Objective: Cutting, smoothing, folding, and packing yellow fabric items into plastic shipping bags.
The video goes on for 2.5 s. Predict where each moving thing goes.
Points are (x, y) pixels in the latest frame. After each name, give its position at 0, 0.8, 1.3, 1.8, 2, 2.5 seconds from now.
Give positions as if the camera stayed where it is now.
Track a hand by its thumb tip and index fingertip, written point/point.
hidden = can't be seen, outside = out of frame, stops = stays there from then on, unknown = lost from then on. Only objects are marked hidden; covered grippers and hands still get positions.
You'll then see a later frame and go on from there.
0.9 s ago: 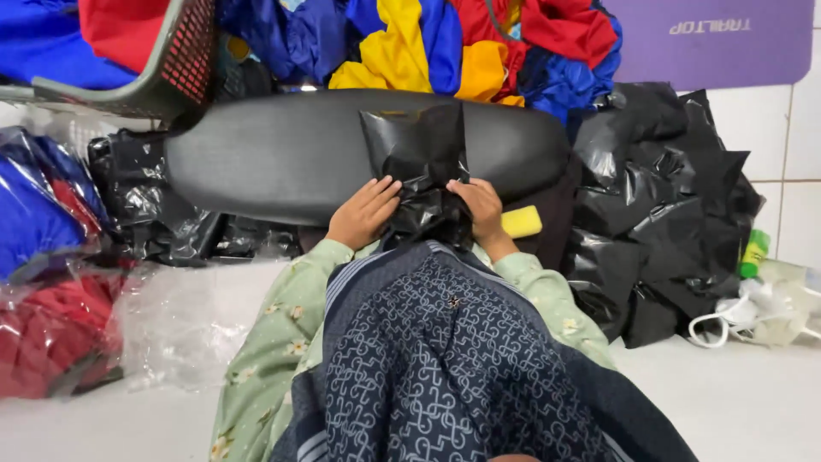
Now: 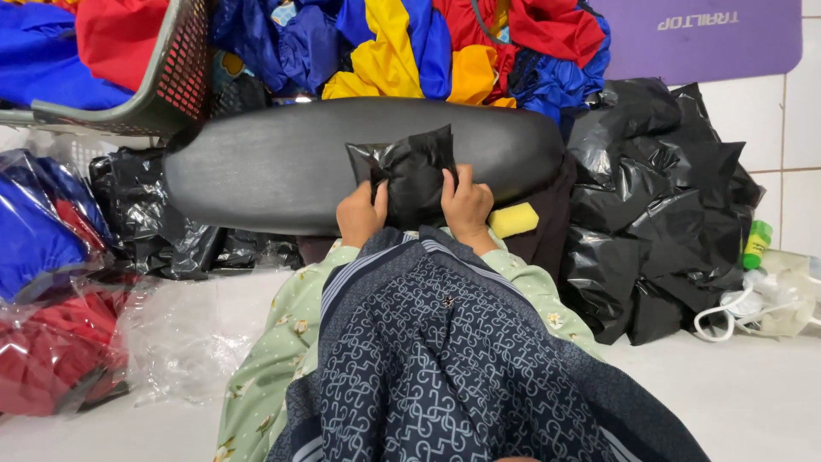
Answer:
left hand: (386, 186)/(374, 202) (394, 201)/(417, 174) (398, 201)/(417, 171) (398, 202)/(417, 172) (397, 200)/(417, 172) (391, 209)/(391, 164)
right hand: (446, 169)/(457, 177) (396, 196)/(393, 148) (393, 201)/(388, 158) (395, 202)/(388, 161) (394, 202)/(386, 162) (410, 231)/(403, 192)

